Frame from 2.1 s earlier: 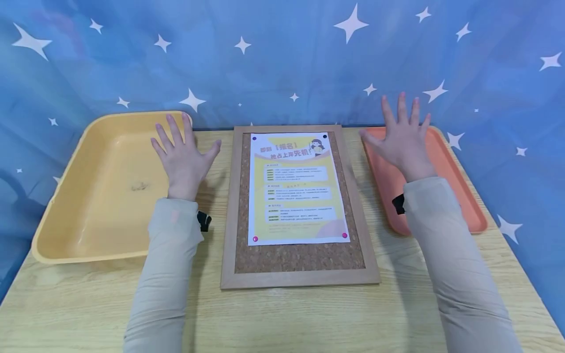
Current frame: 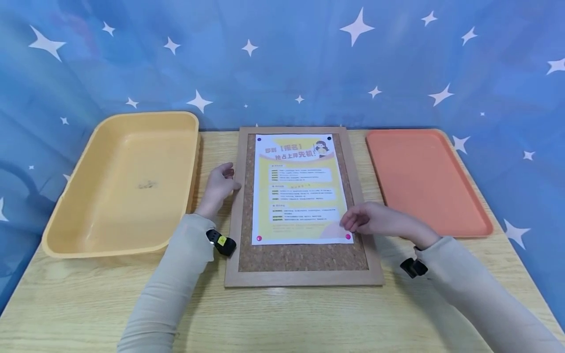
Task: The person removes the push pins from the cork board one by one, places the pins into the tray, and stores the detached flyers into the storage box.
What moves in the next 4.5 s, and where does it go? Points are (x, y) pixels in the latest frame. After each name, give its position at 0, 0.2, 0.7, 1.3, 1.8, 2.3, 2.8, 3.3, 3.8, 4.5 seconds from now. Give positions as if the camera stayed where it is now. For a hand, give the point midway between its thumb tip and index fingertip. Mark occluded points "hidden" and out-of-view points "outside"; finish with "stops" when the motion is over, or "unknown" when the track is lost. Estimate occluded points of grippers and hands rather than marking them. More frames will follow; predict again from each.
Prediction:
pink push pin: (348, 236) (348, 236) (347, 235) (348, 236) (349, 236) (348, 231) (363, 188) (401, 161) (398, 159) (397, 164)
right hand: (356, 229) (359, 233) (356, 239) (355, 241) (354, 242) (353, 233) (368, 191) (408, 163) (403, 159) (403, 165)

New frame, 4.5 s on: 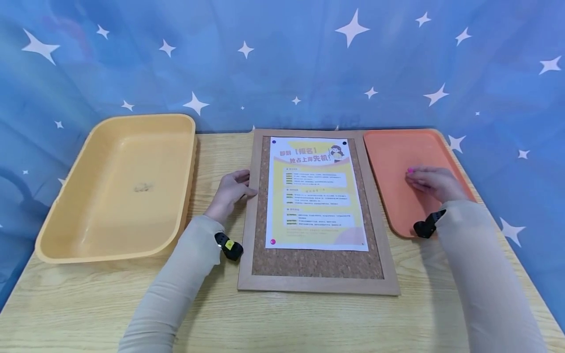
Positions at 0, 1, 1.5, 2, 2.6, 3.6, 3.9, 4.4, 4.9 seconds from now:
black push pin: (344, 142) (344, 142) (344, 142) (344, 142) (344, 143) (341, 147) (339, 148) (336, 149) (332, 141)
right hand: (417, 171) (413, 164) (374, 141) (356, 141) (353, 143) (349, 147) (347, 149) (343, 151) (338, 141)

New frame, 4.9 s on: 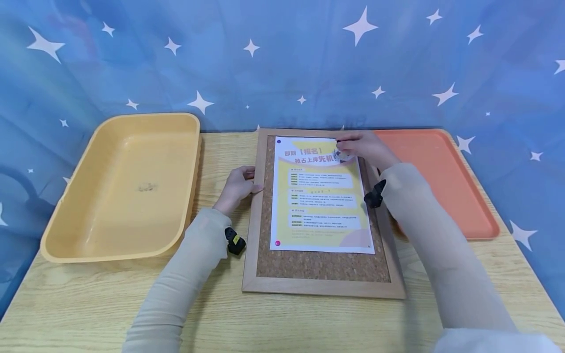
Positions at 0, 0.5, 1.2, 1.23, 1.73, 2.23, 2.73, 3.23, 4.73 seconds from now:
black push pin: (338, 141) (364, 136) (402, 150) (403, 151) (405, 159) (401, 160) stops
right hand: (345, 141) (374, 134) (409, 144) (409, 146) (412, 155) (410, 157) (410, 151) (370, 130) (288, 143)

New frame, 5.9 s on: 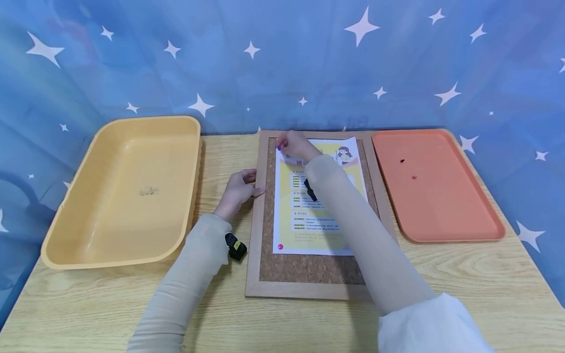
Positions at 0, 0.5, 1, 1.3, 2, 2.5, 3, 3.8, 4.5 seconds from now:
purple push pin: (280, 147) (279, 149) (279, 147) (284, 138) (330, 128) (392, 125) (413, 143) (422, 164) (416, 167)
right hand: (286, 148) (285, 151) (284, 148) (290, 139) (339, 125) (402, 123) (422, 140) (431, 163) (425, 157)

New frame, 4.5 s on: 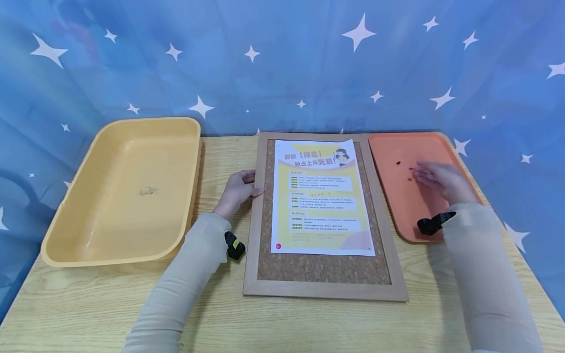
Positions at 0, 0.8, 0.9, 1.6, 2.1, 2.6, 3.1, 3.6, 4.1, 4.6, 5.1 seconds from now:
right hand: (420, 159) (312, 193) (302, 206) (285, 240) (286, 242) (287, 246) (288, 248) (287, 247) (286, 251) stops

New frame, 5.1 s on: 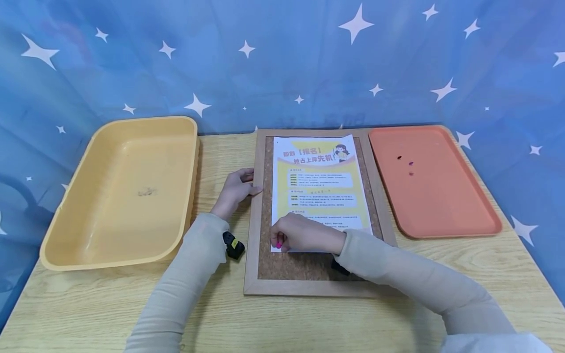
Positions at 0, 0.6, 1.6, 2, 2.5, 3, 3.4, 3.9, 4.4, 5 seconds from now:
pink push pin: (279, 245) (279, 245) (279, 246) (278, 246) (278, 247) (281, 249) (280, 243) (308, 207) (348, 171) (402, 151)
right hand: (286, 251) (284, 252) (284, 251) (285, 250) (285, 252) (288, 255) (289, 244) (314, 210) (350, 173) (410, 150)

